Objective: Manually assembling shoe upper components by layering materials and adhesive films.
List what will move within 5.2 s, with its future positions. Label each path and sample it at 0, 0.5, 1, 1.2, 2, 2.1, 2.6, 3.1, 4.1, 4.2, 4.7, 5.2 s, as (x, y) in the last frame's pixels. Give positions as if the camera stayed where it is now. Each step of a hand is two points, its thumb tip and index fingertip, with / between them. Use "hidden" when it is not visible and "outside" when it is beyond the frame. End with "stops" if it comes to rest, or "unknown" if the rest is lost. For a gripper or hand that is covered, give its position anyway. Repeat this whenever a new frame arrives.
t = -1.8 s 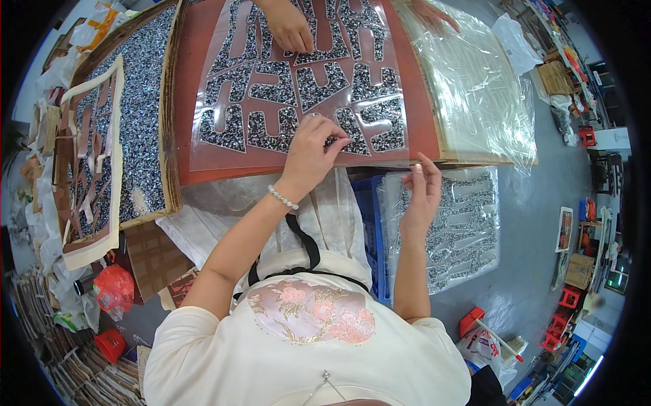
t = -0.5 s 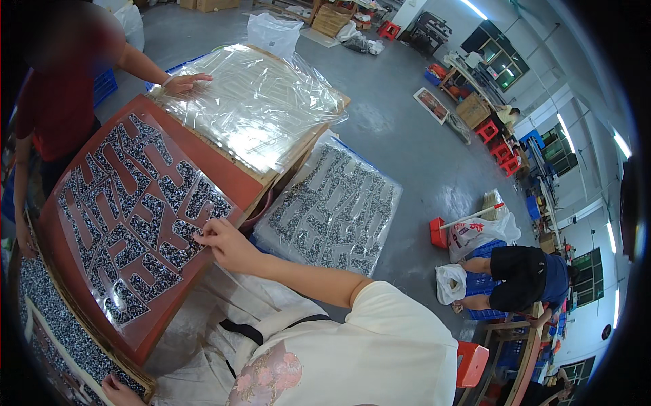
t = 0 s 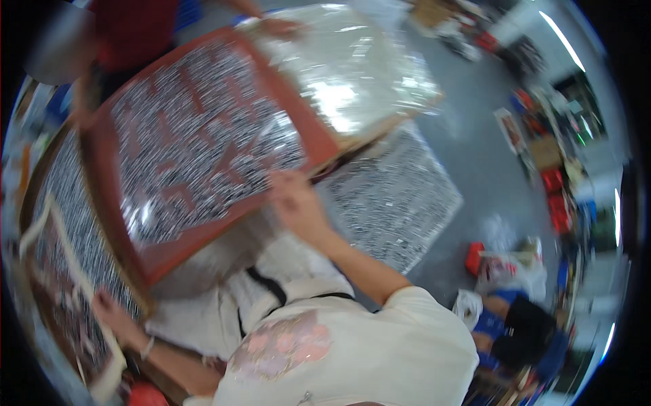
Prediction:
left hand: (103, 290)/(102, 289) (172, 221)/(169, 220) (182, 203)/(180, 202) (180, 206)/(178, 204) (108, 306)/(105, 312) (111, 309)/(108, 315) (99, 293)/(99, 295) (165, 179)/(161, 179) (231, 133)/(227, 132) (218, 148)/(213, 148) (96, 295)/(96, 299) (105, 324)/(104, 326)
right hand: (276, 198)/(272, 178) (244, 213)/(240, 204) (226, 213)/(218, 207) (213, 212)/(202, 203) (176, 228)/(174, 221) (177, 224)/(169, 219) (191, 233)/(179, 221) (196, 214)/(196, 209) (255, 142)/(250, 132) (248, 142)/(242, 129) (221, 157)/(224, 150) (223, 176)/(226, 167)

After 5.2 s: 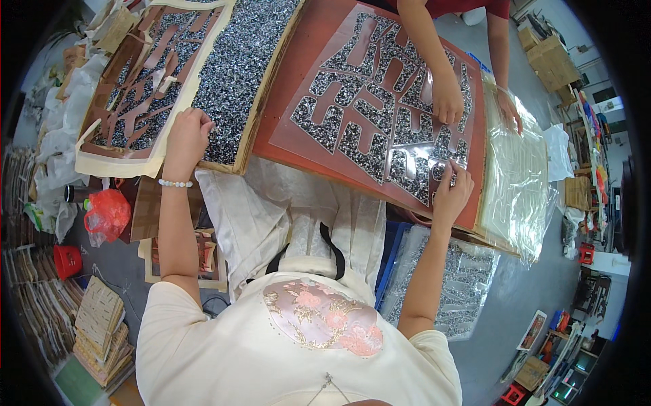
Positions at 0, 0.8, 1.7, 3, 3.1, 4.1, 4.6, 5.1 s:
left hand: (210, 125)/(205, 125) (362, 143)/(358, 141) (238, 112)/(233, 110) (363, 130)/(360, 127) (379, 142)/(375, 138) (449, 184)/(447, 181) (364, 182)/(365, 180) (321, 216)/(320, 215)
right hand: (450, 167)/(453, 164) (382, 159)/(387, 157) (350, 162)/(355, 148) (405, 211)/(411, 204) (408, 213)/(414, 206) (453, 204)/(456, 192) (530, 223)/(542, 239) (543, 231)/(542, 229)

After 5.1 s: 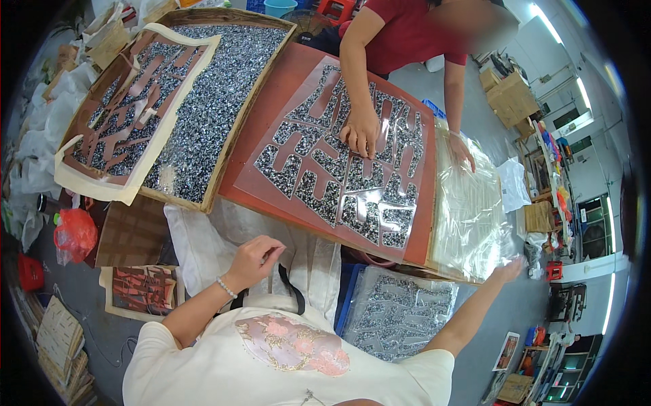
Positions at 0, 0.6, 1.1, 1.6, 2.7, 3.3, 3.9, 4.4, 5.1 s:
clear plastic film: (473, 208) (497, 186) (491, 178) (494, 188) (477, 146) (453, 106) (363, 43) (365, 60) (395, 55)
left hand: (280, 250)/(280, 249) (436, 224)/(431, 189) (472, 176)/(471, 174) (455, 111)/(455, 114) (436, 86)/(439, 97) (408, 57)/(416, 65) (257, 25)/(280, 33) (292, 68)/(325, 81) (339, 75)/(301, 57)
right hand: (520, 258)/(519, 257) (459, 199)/(462, 185) (492, 236)/(510, 230) (526, 273)/(519, 277) (506, 252)/(514, 254) unknown

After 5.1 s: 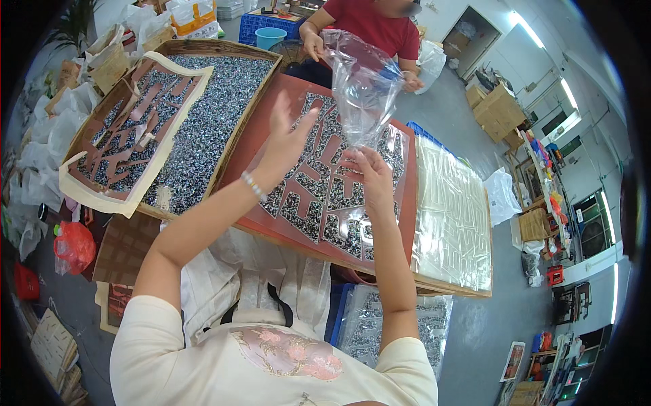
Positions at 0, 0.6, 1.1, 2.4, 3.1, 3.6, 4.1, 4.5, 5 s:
clear plastic film: (361, 89) (378, 92) (376, 101) (328, 127) (340, 156) (330, 162) (326, 169) (323, 167) (321, 161)
left hand: (314, 111)/(283, 94) (404, 109)/(390, 84) (322, 57)/(318, 60) (247, 147)/(249, 153) (244, 164)/(255, 178) (241, 181)/(251, 196) (230, 195)/(244, 213) (227, 187)/(238, 205) (226, 174)/(233, 199)
right hand: (359, 152)/(355, 147) (367, 159)/(370, 149) (381, 168)/(382, 157) (409, 204)/(405, 192) (421, 233)/(418, 224) (436, 236)/(420, 222) (425, 247)/(426, 237) (415, 254)/(419, 243) (405, 257)/(409, 246)

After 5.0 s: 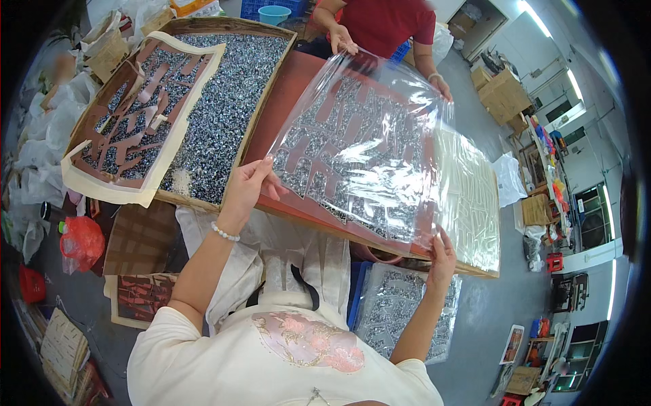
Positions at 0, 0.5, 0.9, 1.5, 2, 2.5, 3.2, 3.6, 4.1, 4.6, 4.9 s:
clear plastic film: (366, 142) (367, 145) (358, 148) (368, 139) (372, 143) (372, 143) (369, 154) (369, 156) (366, 155) (344, 161) (344, 161)
left hand: (269, 155)/(277, 181) (263, 157)/(269, 183) (265, 166)/(265, 186) (271, 143)/(268, 162) (279, 151)/(267, 166) (284, 155)/(271, 162) (287, 162)/(277, 164) (288, 167)/(278, 168) (288, 168)/(279, 168) (313, 187)/(321, 160) (307, 218)/(298, 184)
right hand: (437, 235)/(439, 225) (449, 238)/(444, 229) (434, 239)/(428, 238) (427, 228)/(439, 219) (426, 228)/(442, 219) (424, 224)/(440, 215) (420, 225)/(436, 217) (417, 224)/(433, 216) (414, 223)/(429, 215) (377, 201)/(394, 180) (346, 229)/(361, 209)

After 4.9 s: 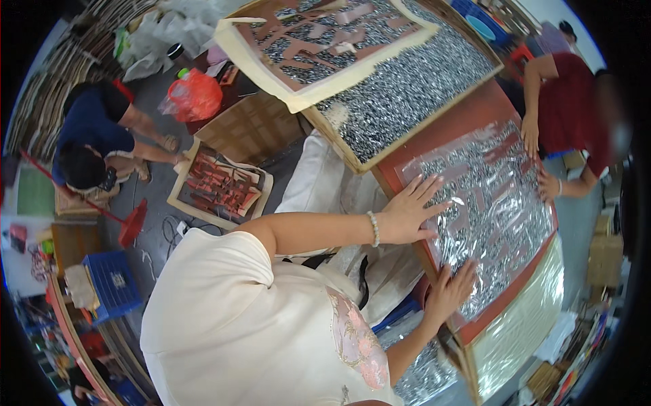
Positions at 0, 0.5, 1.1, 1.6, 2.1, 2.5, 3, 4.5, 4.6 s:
rhinestone-patterned transfer sheet: (483, 208) (483, 208) (483, 208) (486, 221) (493, 215) (488, 228) (481, 235) (417, 385) (417, 389)
clear plastic film: (483, 208) (483, 208) (483, 208) (482, 221) (487, 224) (475, 242) (469, 248) (429, 392) (430, 396)
left hand: (435, 235)/(450, 201) (474, 193)/(477, 152) (442, 182)/(442, 147) (420, 194)/(424, 156) (412, 222)/(422, 196) (401, 226)/(407, 212) (380, 234)/(394, 220) (466, 354)/(465, 358) (465, 357)/(464, 360)
right hand: (450, 268)/(472, 262) (516, 272)/(537, 268) (490, 252)/(505, 247) (504, 272)/(516, 277) (486, 214)/(495, 214) (506, 223)/(514, 222) (532, 274)/(536, 273) outside outside

